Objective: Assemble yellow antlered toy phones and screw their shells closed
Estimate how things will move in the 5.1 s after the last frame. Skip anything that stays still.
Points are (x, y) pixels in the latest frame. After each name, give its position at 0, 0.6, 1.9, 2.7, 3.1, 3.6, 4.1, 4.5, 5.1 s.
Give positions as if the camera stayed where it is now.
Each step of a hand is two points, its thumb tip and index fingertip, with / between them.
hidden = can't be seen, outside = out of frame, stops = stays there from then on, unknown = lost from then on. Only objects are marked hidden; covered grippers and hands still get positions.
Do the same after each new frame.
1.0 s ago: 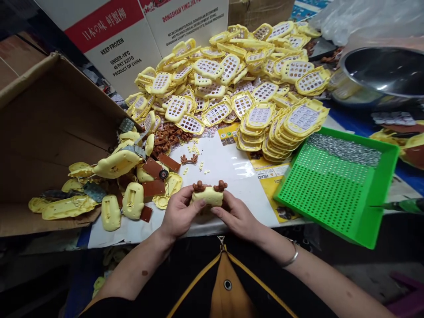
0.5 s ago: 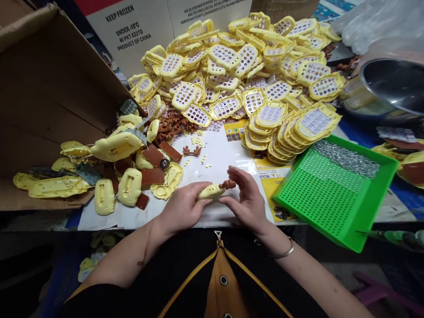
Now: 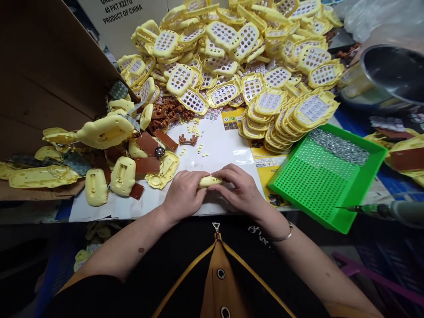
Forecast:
yellow antlered toy phone: (209, 182) (204, 181) (190, 152) (223, 177) (266, 172) (299, 170) (302, 168) (300, 172) (303, 173)
grey electric screwdriver: (397, 211) (397, 211) (397, 211) (397, 211) (397, 211) outside outside hidden hidden
left hand: (203, 187)/(211, 177) (199, 187)/(207, 176) (189, 163)/(194, 166) (237, 183)/(226, 173) (277, 164)/(271, 161) (323, 161)/(311, 160) (322, 157)/(312, 160) (324, 168)/(310, 163) (330, 169)/(315, 164)
right hand: (211, 187)/(212, 180) (208, 184)/(207, 175) (197, 185)/(209, 183) (211, 199)/(227, 197) outside (422, 145)/outside (399, 137)/outside outside outside

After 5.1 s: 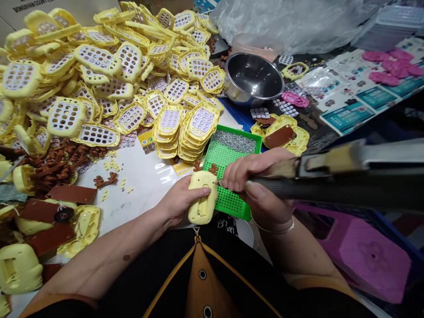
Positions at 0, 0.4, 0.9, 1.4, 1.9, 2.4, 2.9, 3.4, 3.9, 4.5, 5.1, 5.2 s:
yellow antlered toy phone: (203, 196) (202, 195) (203, 195) (203, 194) (204, 197) (203, 198) (198, 211) (199, 223) (197, 220) (195, 215) stops
grey electric screwdriver: (335, 175) (329, 189) (330, 151) (306, 143) (337, 180) (328, 175) (350, 178) (362, 189) (371, 199) (350, 199) (342, 215) (340, 212)
left hand: (215, 190)/(213, 181) (216, 189)/(214, 181) (215, 186)/(212, 180) (214, 186)/(212, 180) (218, 189)/(215, 182) (217, 191)/(214, 185) (211, 200)/(207, 168) (219, 221)/(214, 224) (214, 216)/(213, 218) (214, 218)/(215, 208) (209, 214)/(195, 173) (208, 214)/(195, 174)
right hand: (247, 187)/(256, 175) (244, 199)/(256, 193) (249, 157)/(255, 144) (240, 154)/(242, 143) (280, 190)/(290, 169) (233, 190)/(239, 172) (308, 199)/(321, 177) (330, 232)/(330, 203) (347, 243)/(358, 214) (314, 238)/(328, 213) (254, 235)/(267, 215) (252, 235)/(264, 215)

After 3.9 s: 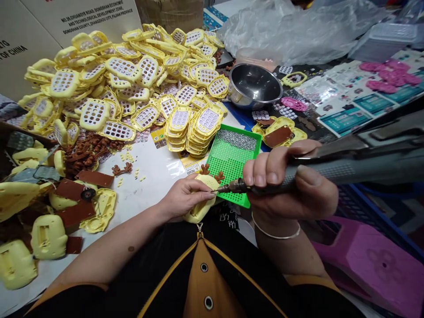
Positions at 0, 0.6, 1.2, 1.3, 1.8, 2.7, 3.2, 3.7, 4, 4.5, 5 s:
yellow antlered toy phone: (201, 198) (200, 196) (201, 199) (201, 199) (201, 201) (204, 191) (205, 200) (204, 182) (199, 171) (200, 171) (203, 172)
grey electric screwdriver: (335, 165) (317, 166) (307, 178) (305, 175) (296, 173) (315, 162) (300, 138) (287, 137) (310, 170) (308, 189) (300, 196)
left hand: (216, 194)/(216, 197) (216, 198)/(218, 191) (212, 196)/(200, 164) (211, 196)/(201, 165) (213, 197)/(205, 165) (216, 186)/(211, 174) (219, 196)/(215, 190) (210, 176)/(211, 169) (201, 165)/(197, 159) (204, 165)/(200, 159) (206, 166)/(201, 160)
right hand: (299, 175)/(304, 155) (282, 177)/(288, 157) (244, 185)/(252, 167) (243, 185)/(250, 167) (229, 186)/(236, 169) (254, 164)/(263, 152) (242, 148)/(246, 139) (237, 149)/(240, 139) (275, 173)/(280, 158) (248, 194)/(255, 179) (248, 199)/(249, 188)

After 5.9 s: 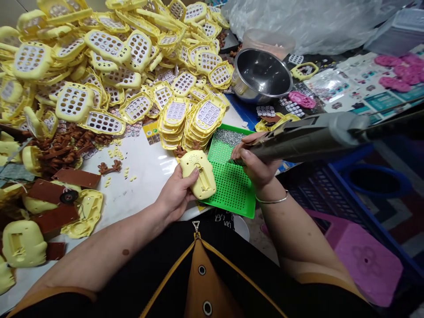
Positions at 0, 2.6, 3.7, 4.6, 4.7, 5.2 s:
yellow antlered toy phone: (198, 174) outside hidden hidden hidden hidden
left hand: (202, 169)/(197, 161) outside outside unknown

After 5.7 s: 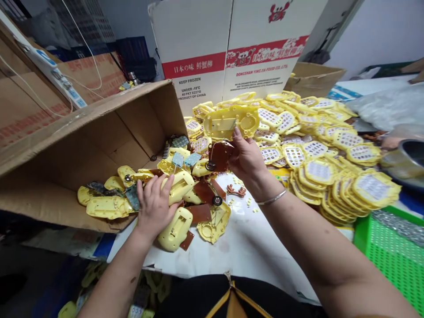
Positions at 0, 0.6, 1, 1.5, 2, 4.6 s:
yellow phone back shell: (178, 185) (186, 191) stops
yellow phone back shell: (231, 122) (232, 166) (237, 198) (246, 217) (269, 226) hidden
brown circuit board with wired speaker: (222, 156) (223, 204) (222, 211) (236, 232) (263, 233) hidden
left hand: (179, 199)/(172, 175) (232, 208)/(225, 196) (217, 206)/(213, 202) (234, 211)/(222, 197) (247, 215)/(232, 203) (215, 242)/(208, 221)
right hand: (233, 128)/(225, 128) (235, 169)/(226, 168) (229, 201)/(222, 195) (240, 218)/(232, 213) (256, 227)/(245, 215) (296, 259)/(287, 249)

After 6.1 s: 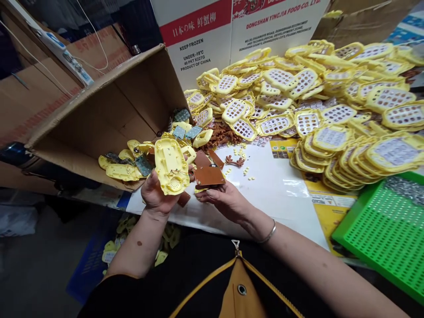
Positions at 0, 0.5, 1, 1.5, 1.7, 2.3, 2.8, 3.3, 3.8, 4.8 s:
yellow phone back shell: (172, 165) (225, 186) (231, 163) (222, 158) (213, 161) (208, 164) (228, 177) (241, 188) (234, 184) (235, 189)
brown circuit board with wired speaker: (184, 199) (216, 208) (233, 196) (245, 187) (244, 193) (242, 206) (249, 232) (257, 211) (259, 221) (248, 219)
brown circuit board with wired speaker: (209, 177) (195, 185) (182, 192) stops
left hand: (159, 170)/(175, 151) (205, 191)/(245, 184) (247, 181)/(236, 155) (221, 180)/(234, 150) (207, 179)/(224, 152) (196, 164)/(219, 154) (220, 186)/(239, 170) (243, 200)/(252, 187) (224, 182)/(242, 183) (232, 203)/(245, 196)
right hand: (205, 192)/(200, 183) (244, 195)/(231, 176) (236, 196)/(236, 177) (247, 182)/(239, 168) (245, 201)/(232, 182) (260, 214)/(252, 198) (274, 264)/(269, 239) (247, 184)/(263, 188) (258, 182)/(249, 174) (247, 179)/(252, 167)

